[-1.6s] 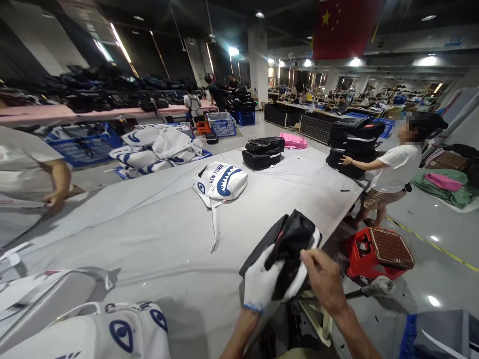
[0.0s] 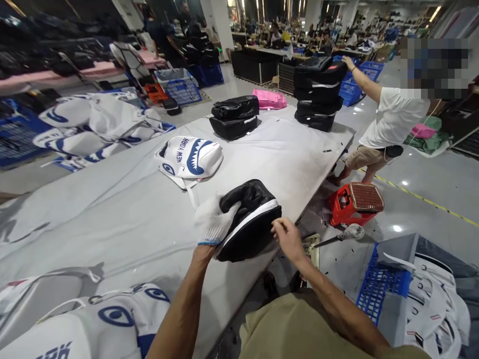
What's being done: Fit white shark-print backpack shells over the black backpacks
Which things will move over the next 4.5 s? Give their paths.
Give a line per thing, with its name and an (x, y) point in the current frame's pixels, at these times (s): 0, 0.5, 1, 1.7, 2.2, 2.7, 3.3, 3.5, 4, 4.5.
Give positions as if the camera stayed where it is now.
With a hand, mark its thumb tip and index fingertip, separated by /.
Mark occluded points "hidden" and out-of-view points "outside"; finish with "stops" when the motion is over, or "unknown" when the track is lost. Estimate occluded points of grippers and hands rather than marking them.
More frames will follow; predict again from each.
black backpack with white shark-print side: (248, 220) (239, 231) (234, 234) (227, 240) (227, 242) (235, 236) (247, 234) (249, 233) (261, 225) (253, 225)
right hand: (273, 224)/(270, 226) (279, 228)/(276, 215) (270, 231)/(264, 222) (269, 234)/(264, 225) (271, 238)/(255, 233) (276, 230)/(268, 223) (282, 228)/(274, 224) (282, 230)/(275, 228) (260, 247)/(254, 242) (262, 257)/(254, 254)

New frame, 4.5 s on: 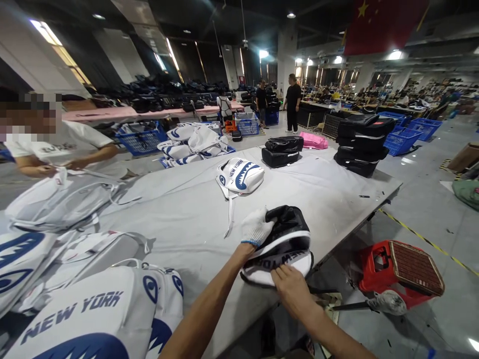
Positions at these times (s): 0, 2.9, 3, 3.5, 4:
black backpack with white shark-print side: (279, 247) (292, 271) (286, 275) (274, 276) (291, 306)
left hand: (272, 219)/(267, 218) (286, 230)/(278, 233) (282, 238)/(273, 242) (274, 255)/(273, 234) (313, 295)/(329, 277)
right hand: (279, 286)/(272, 279) (330, 265)/(347, 245) (318, 259)/(324, 235) (307, 262)/(310, 238) (347, 324)/(340, 292)

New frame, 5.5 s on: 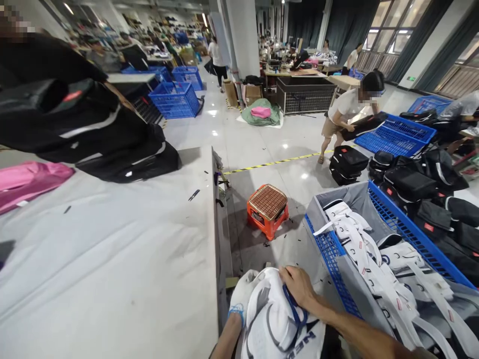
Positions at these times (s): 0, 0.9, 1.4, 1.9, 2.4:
black backpack with white shark-print side: (280, 319) (281, 345) (286, 334) outside (306, 355)
right hand: (281, 267)/(282, 280) (275, 272)/(275, 278) (283, 272)/(287, 282) outside/(290, 345) (291, 316)/(308, 313)

